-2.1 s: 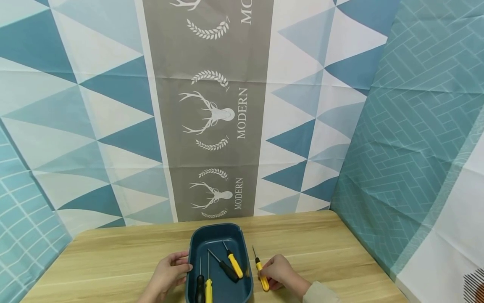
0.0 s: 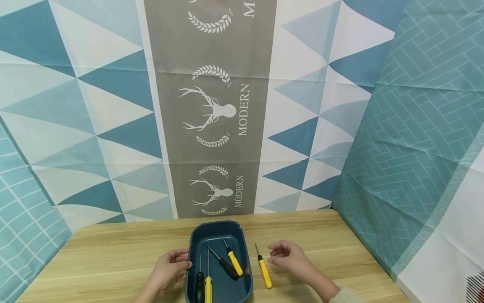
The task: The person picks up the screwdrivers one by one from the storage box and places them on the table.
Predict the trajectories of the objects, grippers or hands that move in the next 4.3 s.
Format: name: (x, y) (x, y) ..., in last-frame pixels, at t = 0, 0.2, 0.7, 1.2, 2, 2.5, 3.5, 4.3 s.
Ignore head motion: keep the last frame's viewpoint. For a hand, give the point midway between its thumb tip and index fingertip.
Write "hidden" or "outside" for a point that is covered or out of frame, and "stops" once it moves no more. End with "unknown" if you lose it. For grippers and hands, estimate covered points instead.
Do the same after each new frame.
right hand: (264, 256) (264, 254) (260, 254) (253, 257) (242, 260) (236, 262) (221, 270) (213, 276)

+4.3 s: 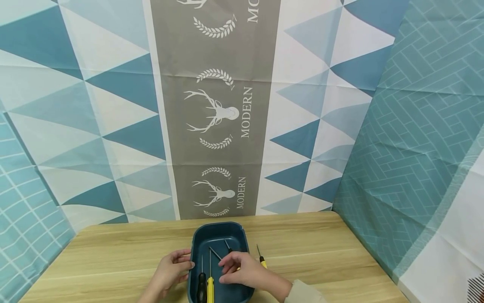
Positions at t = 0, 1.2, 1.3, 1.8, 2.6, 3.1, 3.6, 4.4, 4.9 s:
right hand: (215, 276) (208, 278) (208, 278) (207, 281) (204, 289) (202, 295) (203, 296) (205, 294) (209, 292)

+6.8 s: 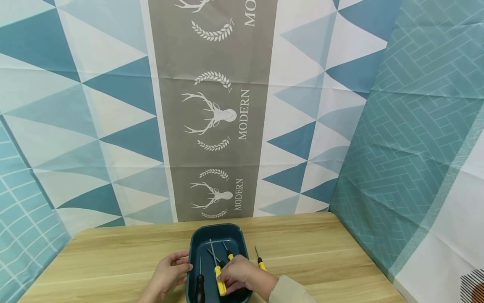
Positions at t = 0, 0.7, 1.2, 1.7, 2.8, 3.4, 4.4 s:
long all-yellow-handled screwdriver: (218, 270) (221, 268) (225, 266) (228, 263) (235, 259) (239, 258) (246, 257)
right hand: (213, 284) (217, 282) (219, 278) (222, 276) (231, 271) (234, 270) (242, 268)

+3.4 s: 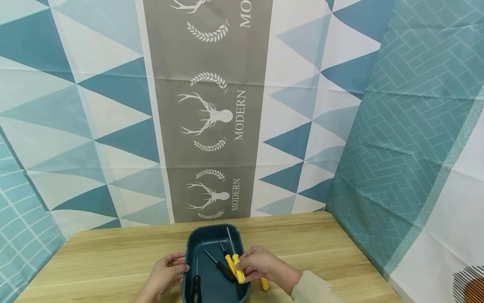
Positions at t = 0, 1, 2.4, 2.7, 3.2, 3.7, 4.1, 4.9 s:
long all-yellow-handled screwdriver: (236, 258) (243, 257) (249, 256) (251, 256) (254, 255) (257, 257) (260, 258) (265, 258)
right hand: (231, 270) (238, 268) (244, 268) (247, 267) (250, 266) (253, 267) (257, 268) (262, 268)

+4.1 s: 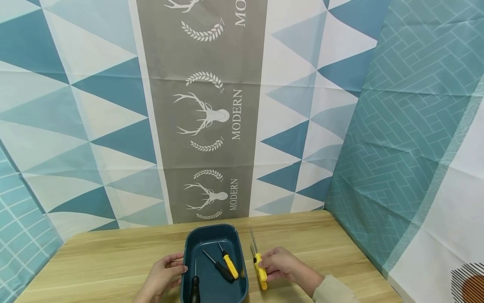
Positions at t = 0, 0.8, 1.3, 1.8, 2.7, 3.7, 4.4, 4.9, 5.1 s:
long all-yellow-handled screwdriver: (258, 258) (263, 258) (265, 258) (267, 259) (271, 262) (272, 264) (273, 266) stops
right hand: (255, 268) (260, 268) (262, 268) (264, 269) (268, 272) (269, 275) (271, 277) stops

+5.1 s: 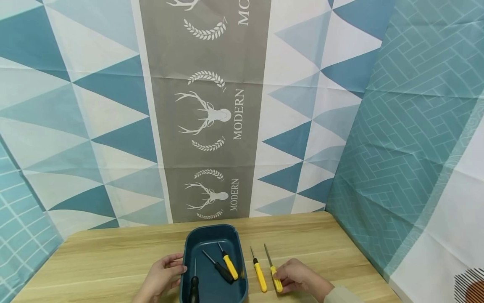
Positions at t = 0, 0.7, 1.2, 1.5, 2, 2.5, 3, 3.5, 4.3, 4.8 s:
right hand: (271, 280) (270, 281) (270, 280) (271, 280) (270, 280) (270, 280) (272, 271) (269, 255) (262, 250) (254, 251)

